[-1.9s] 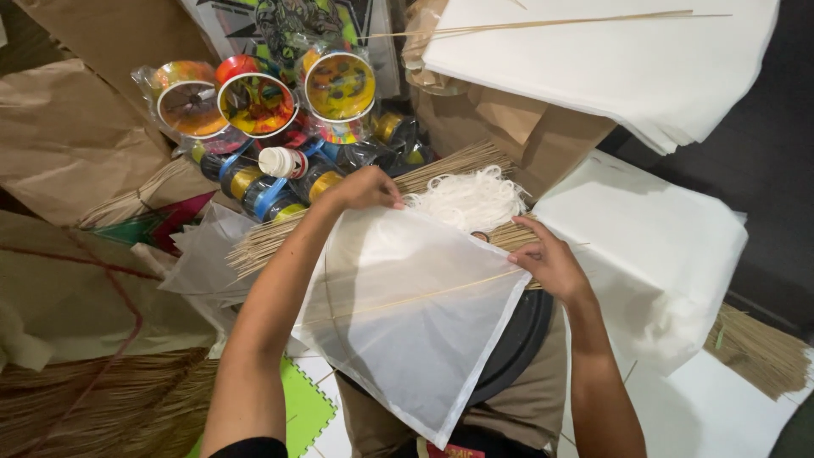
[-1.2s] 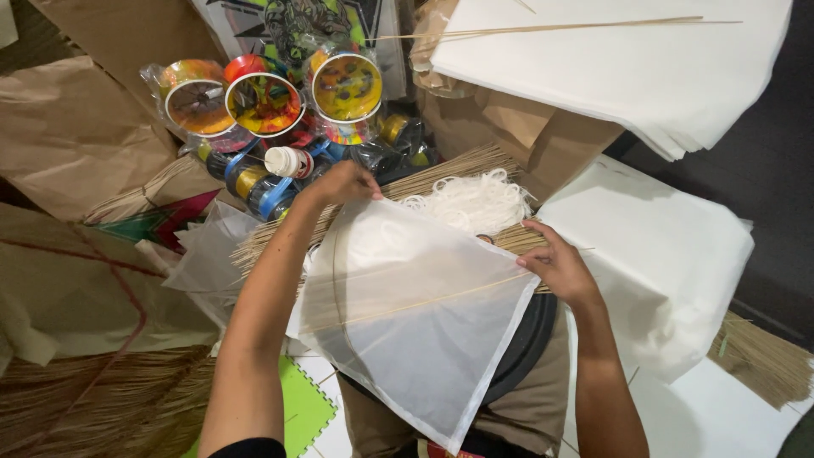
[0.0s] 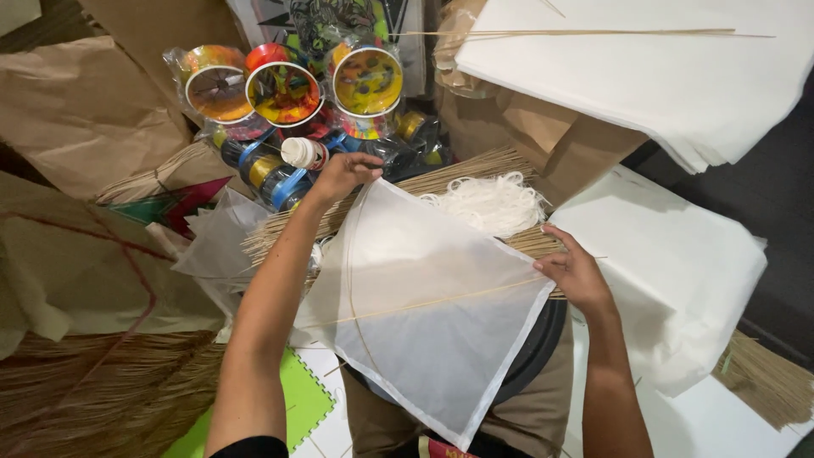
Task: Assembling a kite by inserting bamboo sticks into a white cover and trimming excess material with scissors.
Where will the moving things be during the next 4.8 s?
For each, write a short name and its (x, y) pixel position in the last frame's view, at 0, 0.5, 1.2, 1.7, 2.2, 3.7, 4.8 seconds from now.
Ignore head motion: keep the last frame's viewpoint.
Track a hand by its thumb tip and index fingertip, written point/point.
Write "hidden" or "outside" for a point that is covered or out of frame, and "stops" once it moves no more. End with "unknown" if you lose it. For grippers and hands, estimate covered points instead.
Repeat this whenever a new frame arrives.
left hand: (380, 176)/(380, 163) (366, 174)/(363, 161) (465, 220)/(465, 217) (469, 220)/(465, 218) (486, 227)/(483, 221) (410, 167)/(408, 185) (366, 178)/(368, 173)
right hand: (539, 267)/(545, 227) (539, 251)/(551, 215) (538, 249)/(550, 210) (542, 251)/(554, 210) (543, 252)/(556, 212) (550, 249)/(563, 209) (424, 201)/(424, 167)

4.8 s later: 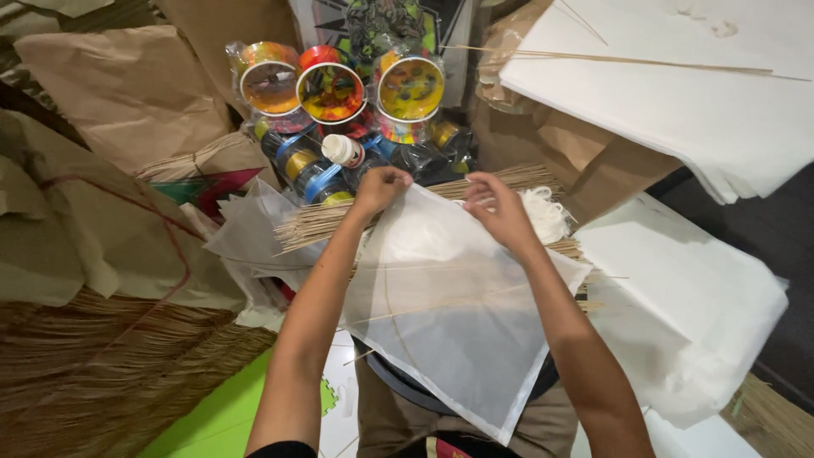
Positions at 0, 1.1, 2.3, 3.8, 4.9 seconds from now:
white translucent kite with bamboo frame: (458, 300) (445, 308) stops
left hand: (406, 183)/(408, 179) (387, 215)/(386, 209) (388, 224)/(386, 213) (385, 226)/(376, 191) (385, 224)/(376, 193)
right hand: (464, 209)/(467, 177) (409, 177)/(397, 170) (386, 229)/(386, 209) (393, 217)/(399, 179) (389, 224)/(387, 199)

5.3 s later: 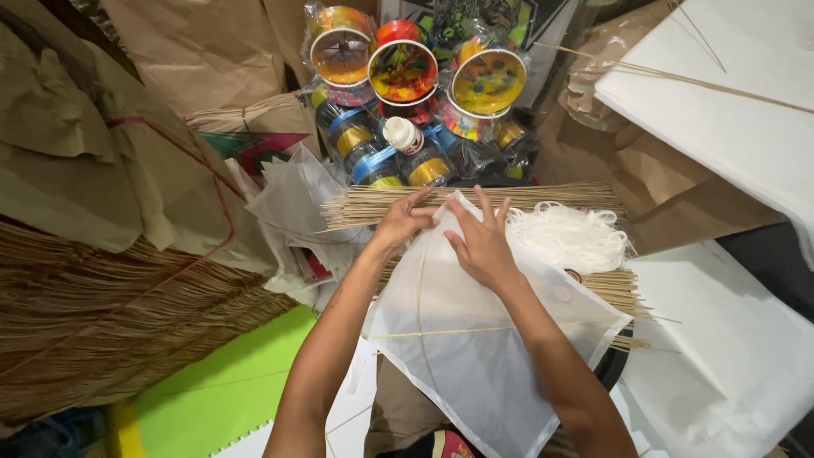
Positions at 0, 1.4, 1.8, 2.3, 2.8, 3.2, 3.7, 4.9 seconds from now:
left hand: (434, 225)/(429, 188) (435, 226)/(428, 189) (433, 224)/(429, 190) (427, 209)/(425, 188) (464, 199)/(457, 194) (454, 193)/(452, 188) (436, 175)/(440, 187) (440, 189)/(447, 176)
right hand: (444, 233)/(447, 199) (446, 222)/(454, 191) (461, 214)/(475, 171) (465, 214)/(476, 171) (466, 215)/(477, 171) (466, 217)/(477, 174) (467, 217)/(477, 174) (460, 209)/(457, 185)

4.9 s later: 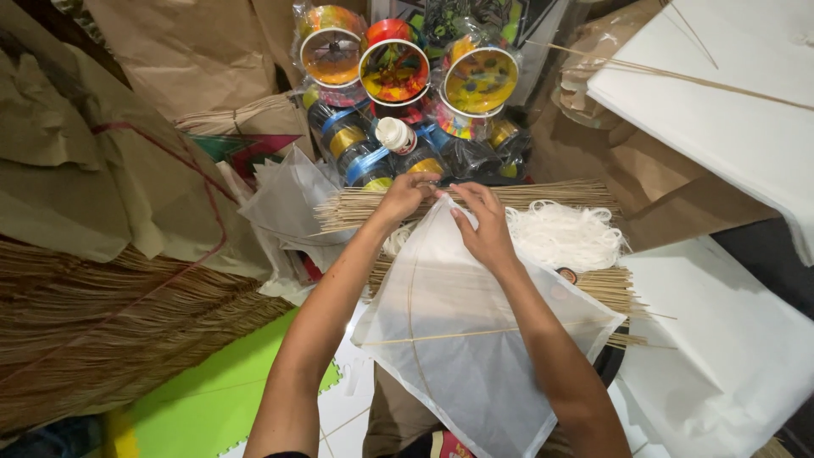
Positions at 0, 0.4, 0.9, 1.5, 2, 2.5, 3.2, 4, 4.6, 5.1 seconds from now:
left hand: (433, 190)/(440, 177) (433, 189)/(438, 177) (433, 188)/(438, 176) (443, 196)/(440, 171) (418, 224)/(420, 211) (408, 246)/(411, 236) stops
right hand: (453, 210)/(449, 185) (443, 220)/(441, 189) (445, 217)/(446, 191) (457, 211)/(467, 170) (466, 209)/(477, 169) (427, 251)/(419, 231) (416, 262)/(408, 239) (421, 243)/(419, 219) (419, 250)/(414, 235) (416, 252)/(411, 233)

